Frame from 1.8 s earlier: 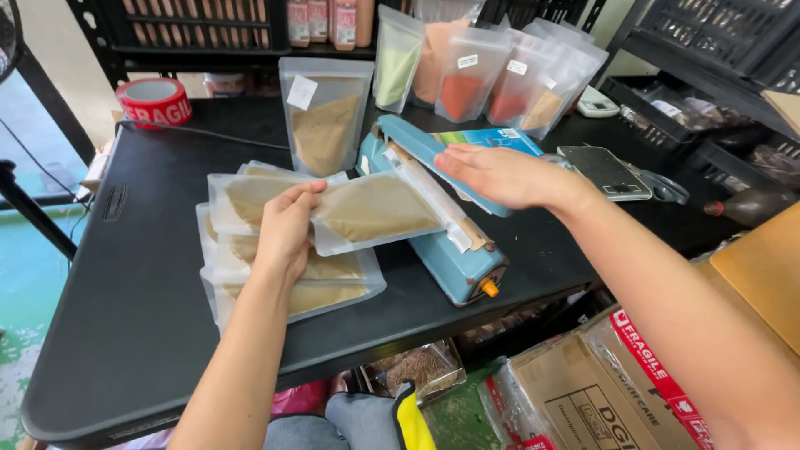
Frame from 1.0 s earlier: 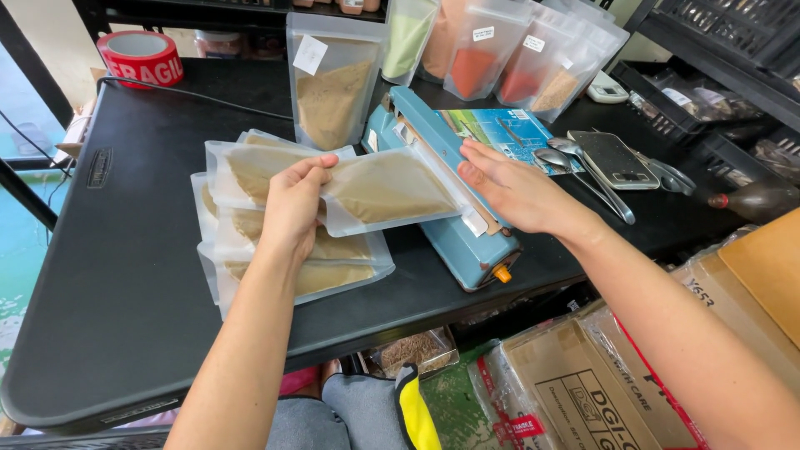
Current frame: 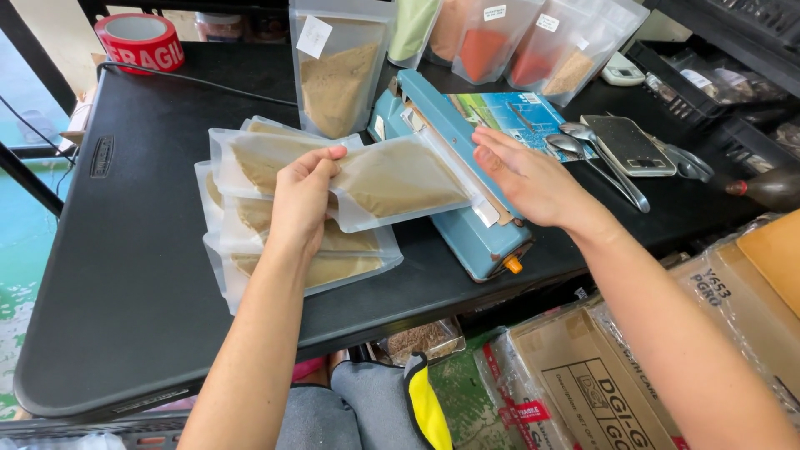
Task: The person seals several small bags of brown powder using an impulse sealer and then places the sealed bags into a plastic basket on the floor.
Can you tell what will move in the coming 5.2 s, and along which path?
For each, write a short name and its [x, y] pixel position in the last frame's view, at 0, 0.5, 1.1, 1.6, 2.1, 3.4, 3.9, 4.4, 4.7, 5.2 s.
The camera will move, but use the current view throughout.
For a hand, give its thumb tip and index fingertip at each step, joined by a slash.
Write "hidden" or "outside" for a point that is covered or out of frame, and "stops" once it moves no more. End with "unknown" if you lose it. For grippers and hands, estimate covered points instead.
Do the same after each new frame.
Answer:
blue impulse sealer arm: [452, 131] [460, 137] [454, 136] [446, 118] [456, 120] [428, 135] [426, 136] [426, 137] [426, 139] [432, 140]
clear pouch of brown powder: [400, 183] [405, 183] [406, 180] [282, 151] [184, 228] [118, 278] stops
clear pouch of brown powder: [254, 162] [254, 162] [254, 162] [254, 162] [254, 162] [366, 183] stops
left hand: [332, 169]/[342, 153] [336, 169]/[346, 154] [363, 167]/[355, 151] [249, 195]/[208, 168] [225, 234]/[151, 198] [320, 180]/[329, 204] [317, 181]/[328, 202] stops
right hand: [477, 144]/[470, 138] [475, 156]/[476, 143] [480, 156]/[508, 200] [470, 128]/[480, 147] [474, 136]/[486, 153] [442, 150]/[481, 194] [453, 161]/[482, 201] [452, 162]/[480, 199] [456, 165]/[478, 200] [464, 164]/[476, 199]

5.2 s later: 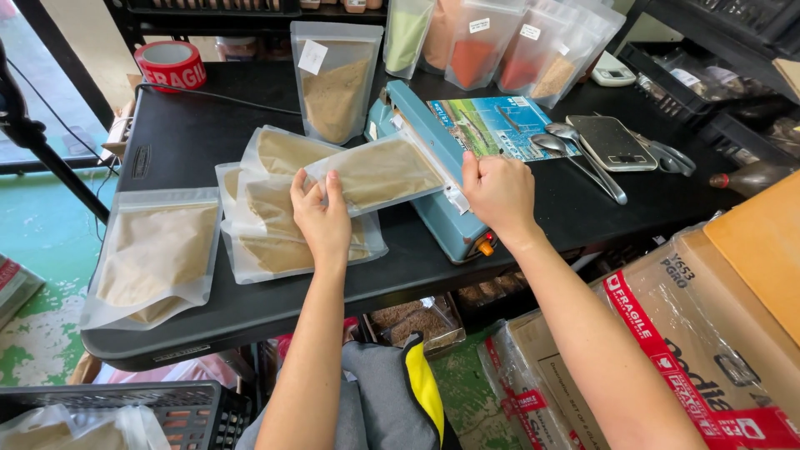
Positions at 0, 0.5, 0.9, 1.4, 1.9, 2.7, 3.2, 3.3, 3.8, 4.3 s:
blue impulse sealer arm: [435, 135] [438, 138] [434, 133] [441, 136] [447, 140] [415, 133] stops
clear pouch of brown powder: [376, 174] [383, 178] [354, 162] [173, 209] [124, 227] stops
clear pouch of brown powder: [272, 209] [272, 209] [272, 209] [272, 209] [352, 189] [362, 182] stops
left hand: [331, 174]/[340, 190] [341, 173]/[341, 196] [306, 170]/[307, 178] [200, 227]/[174, 231] [297, 175]/[303, 187] [308, 188]/[322, 198] stops
right hand: [465, 157]/[478, 190] [471, 160]/[480, 195] [464, 142]/[475, 171] [466, 151]/[472, 167] [448, 132]/[485, 166] [439, 156]/[467, 188] [441, 158]/[466, 192] [440, 158]/[465, 192] [440, 160]/[463, 193] [443, 165]/[465, 198]

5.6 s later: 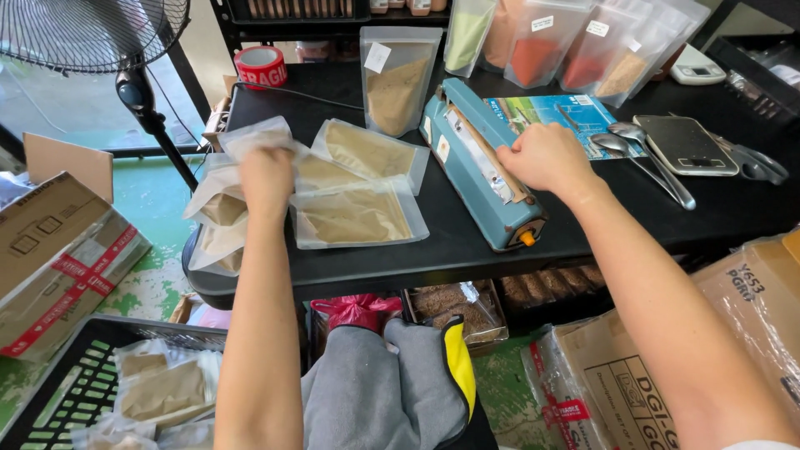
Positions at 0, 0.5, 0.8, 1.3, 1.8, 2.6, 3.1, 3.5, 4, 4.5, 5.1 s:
blue impulse sealer arm: [484, 122] [483, 123] [479, 131] [458, 133] [452, 136] [454, 137] [456, 136] [461, 135] [472, 129] [480, 131] [462, 136]
clear pouch of brown powder: [260, 144] [234, 161] stops
clear pouch of brown powder: [356, 215] [363, 221] [411, 194] [404, 193] [400, 192] [395, 193] [399, 189] [407, 191] [376, 251] stops
clear pouch of brown powder: [369, 154] [369, 154] [369, 154] [369, 154] [369, 154] [369, 154] [369, 154] [369, 154] [369, 154] [354, 150] [400, 188]
left hand: [279, 151]/[280, 161] [325, 219]/[303, 235] [345, 206]/[358, 202] [353, 188]/[367, 192] [354, 190]/[369, 199] [354, 188]/[368, 198] [356, 190]/[369, 202] [358, 191]/[367, 199] [321, 182]/[301, 170] [305, 115]/[313, 128] [352, 193]/[358, 217]
right hand: [503, 151]/[520, 178] [506, 148]/[522, 174] [500, 145]/[515, 167] [483, 157]/[495, 176] [483, 173]/[497, 199] [483, 179]/[501, 204] [483, 177]/[503, 205] [485, 170]/[505, 202] [500, 149]/[518, 176] [499, 156]/[518, 184] [490, 147]/[521, 163]

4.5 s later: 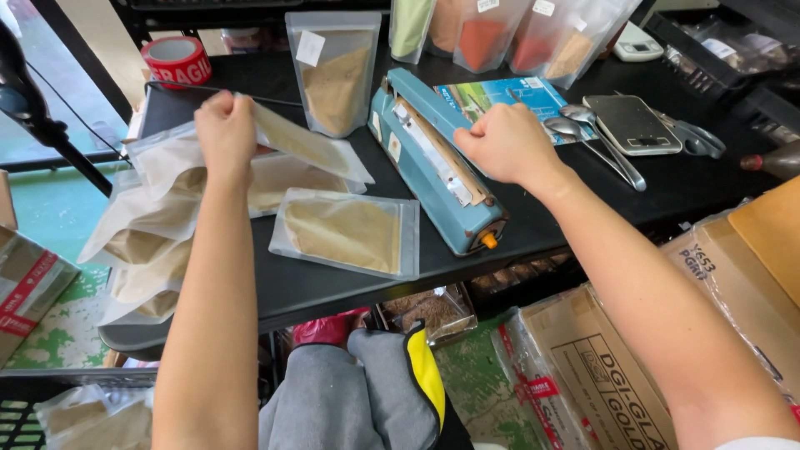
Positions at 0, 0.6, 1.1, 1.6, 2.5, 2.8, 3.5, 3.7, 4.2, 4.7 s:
blue impulse sealer arm: [436, 112] [419, 119] [413, 120] [414, 122] [418, 126] [421, 127] [421, 127] [424, 130] stops
clear pouch of brown powder: [304, 141] [366, 177] [357, 178] [355, 181] [359, 181] [361, 182] [365, 192] [346, 223] [356, 265] [356, 265]
clear pouch of brown powder: [294, 181] [294, 181] [294, 181] [294, 181] [294, 181] [294, 181] [294, 181] [294, 181] [292, 187] [310, 234]
left hand: [245, 106]/[256, 120] [307, 188]/[316, 213] [307, 189]/[317, 211] [306, 190]/[316, 211] [310, 190]/[321, 211] [312, 191]/[323, 213] [309, 194]/[322, 213] [255, 185]/[260, 197] [259, 184]/[259, 192] [263, 171]/[272, 189]
right hand: [458, 137]/[480, 165] [448, 128]/[481, 143] [444, 155]/[466, 183] [446, 156]/[464, 185] [446, 162]/[465, 189] [447, 161]/[467, 189] [448, 154]/[469, 180] [457, 149]/[472, 176] [455, 152]/[471, 181] [457, 136]/[468, 161]

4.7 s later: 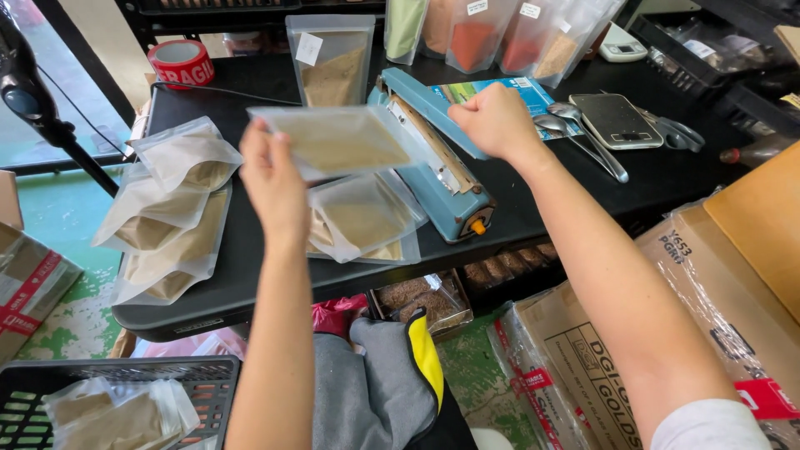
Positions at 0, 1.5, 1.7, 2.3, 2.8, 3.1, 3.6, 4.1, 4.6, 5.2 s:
clear pouch of brown powder: [375, 251] [375, 251] [375, 251] [375, 251] [375, 251] [375, 251] [375, 251] [375, 251] [240, 351] outside
clear pouch of brown powder: [365, 212] [365, 212] [365, 212] [365, 212] [365, 212] [365, 212] [365, 212] [365, 212] [215, 359] outside
clear pouch of brown powder: [340, 140] [348, 157] [352, 156] [363, 153] [380, 169] [362, 207] [362, 207] [333, 263] outside outside
left hand: [279, 139]/[287, 156] [324, 142]/[329, 164] [319, 144]/[325, 163] [329, 160]/[329, 178] [353, 195]/[328, 185] [352, 208]/[332, 192] [287, 146]/[256, 143] [331, 221]/[304, 218] [218, 353]/[194, 315] outside
right hand: [458, 113]/[469, 136] [451, 144]/[466, 168] [453, 144]/[468, 168] [450, 141]/[466, 170] [457, 138]/[469, 169] [460, 121]/[460, 124] [387, 301]/[374, 284] [370, 268]/[348, 288] [283, 340]/[284, 311] outside

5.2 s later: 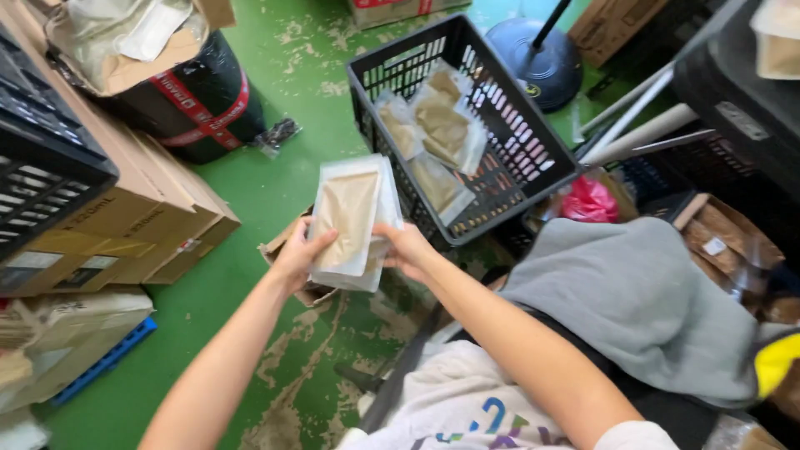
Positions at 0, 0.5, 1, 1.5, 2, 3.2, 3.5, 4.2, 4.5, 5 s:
clear pouch of brown powder: [644, 75] [644, 75] [644, 75] [644, 75] [698, 144] [311, 260] [302, 268] stops
clear pouch of brown powder: [791, 18] [791, 18] [791, 18] [756, 94] outside [297, 267] stops
clear pouch of brown powder: outside outside outside [725, 48] outside [335, 252] stops
clear pouch of brown powder: [362, 231] [374, 208] hidden hidden hidden hidden hidden hidden hidden hidden
clear pouch of brown powder: [358, 224] [331, 242] hidden hidden hidden hidden hidden hidden hidden hidden
clear pouch of brown powder: [348, 219] [327, 237] hidden hidden hidden hidden hidden hidden hidden hidden
left hand: [339, 231]/[325, 221] [363, 252]/[344, 215] [730, 106]/[774, 41] [783, 80]/[682, 69] outside/[757, 49] [335, 314]/[334, 284] [313, 319]/[319, 295] [387, 208]/[379, 216] [428, 187]/[425, 179] [393, 175]/[389, 177]
right hand: [366, 227]/[371, 222] [392, 239]/[396, 207] [763, 132]/outside outside outside [358, 319]/[362, 290] [365, 316]/[364, 288] [429, 256]/[424, 241] [486, 253]/[481, 229] [499, 251]/[494, 234]

